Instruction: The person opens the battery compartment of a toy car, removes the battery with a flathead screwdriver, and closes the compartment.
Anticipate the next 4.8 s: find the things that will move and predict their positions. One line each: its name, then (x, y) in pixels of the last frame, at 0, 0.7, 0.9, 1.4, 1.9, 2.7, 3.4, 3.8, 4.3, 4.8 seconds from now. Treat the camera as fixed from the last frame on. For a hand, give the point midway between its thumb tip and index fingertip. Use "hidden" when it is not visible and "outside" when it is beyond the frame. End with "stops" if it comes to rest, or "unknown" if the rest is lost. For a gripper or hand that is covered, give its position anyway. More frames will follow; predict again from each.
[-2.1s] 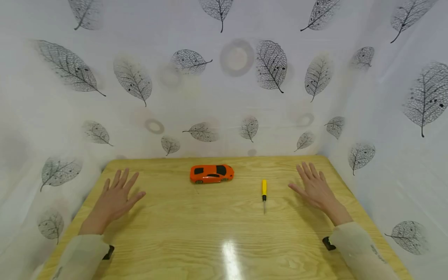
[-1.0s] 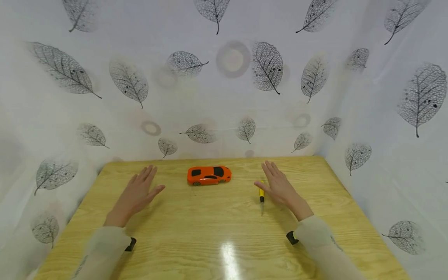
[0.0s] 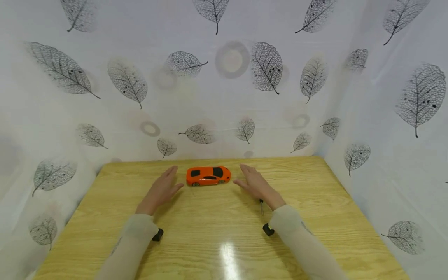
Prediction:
orange toy car: (209, 176) (209, 176) (209, 176) (208, 176) (208, 176) (208, 181) (209, 186) (210, 188) (211, 191) (211, 194)
left hand: (179, 176) (187, 175) (187, 175) (190, 175) (190, 175) (191, 180) (192, 185) (192, 188) (194, 190) (193, 193)
right hand: (237, 173) (225, 174) (225, 173) (224, 174) (224, 175) (225, 179) (226, 186) (228, 187) (229, 191) (229, 194)

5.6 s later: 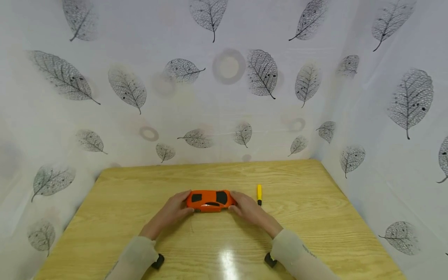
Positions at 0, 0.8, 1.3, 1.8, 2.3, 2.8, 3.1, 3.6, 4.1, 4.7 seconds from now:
orange toy car: (210, 201) (212, 207) (213, 211) stops
left hand: (192, 200) (193, 206) (194, 211) (195, 214) (195, 216) (195, 217) (196, 218) (196, 218) (195, 216) (195, 213)
right hand: (228, 201) (230, 207) (232, 211) stops

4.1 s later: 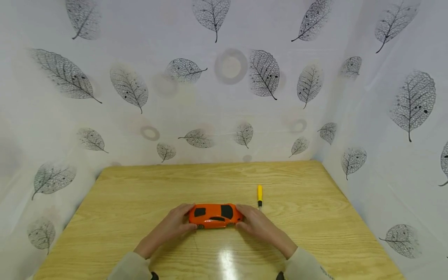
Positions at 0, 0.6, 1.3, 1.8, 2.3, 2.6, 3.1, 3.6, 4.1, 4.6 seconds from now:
orange toy car: (215, 215) (215, 214) (215, 209) (214, 206) (215, 204) stops
left hand: (196, 216) (195, 213) (195, 207) (194, 203) (195, 202) (196, 201) (195, 200) (196, 202) (195, 200) (196, 194)
right hand: (235, 216) (235, 214) (235, 210) (236, 206) (236, 203) (237, 203) (236, 201) (238, 199) (238, 197) (238, 195)

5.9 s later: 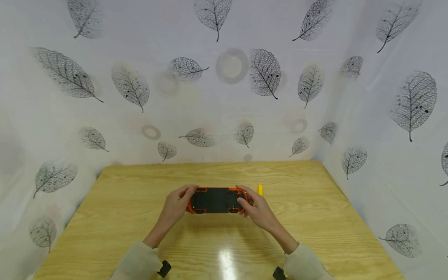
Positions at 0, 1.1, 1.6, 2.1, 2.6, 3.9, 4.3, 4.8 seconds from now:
left hand: (197, 187) (199, 202) (201, 204) (201, 203) (201, 201) (203, 204) stops
right hand: (236, 193) (236, 201) (237, 202) (238, 202) (236, 195) (231, 203) stops

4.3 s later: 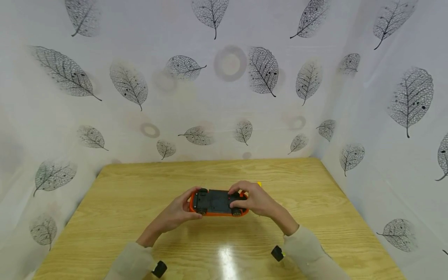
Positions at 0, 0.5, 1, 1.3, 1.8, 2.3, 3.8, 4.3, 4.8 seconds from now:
black battery cover: (219, 201) (219, 202) (219, 200) (218, 199) (218, 198) (217, 198) (246, 175) (267, 172) (280, 174)
right hand: (229, 202) (229, 202) (227, 197) (227, 195) (226, 194) (223, 197) (251, 177) (272, 175) (285, 176)

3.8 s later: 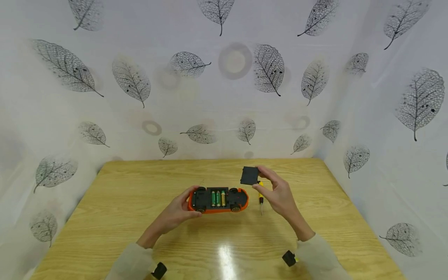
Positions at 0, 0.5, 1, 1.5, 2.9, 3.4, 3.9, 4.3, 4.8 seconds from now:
black battery cover: (249, 176) (271, 173) (284, 175) (290, 179) (287, 190) (285, 192) stops
right hand: (255, 178) (276, 176) (288, 177) (295, 180) (291, 191) (289, 194) (289, 195) (288, 196) (288, 188)

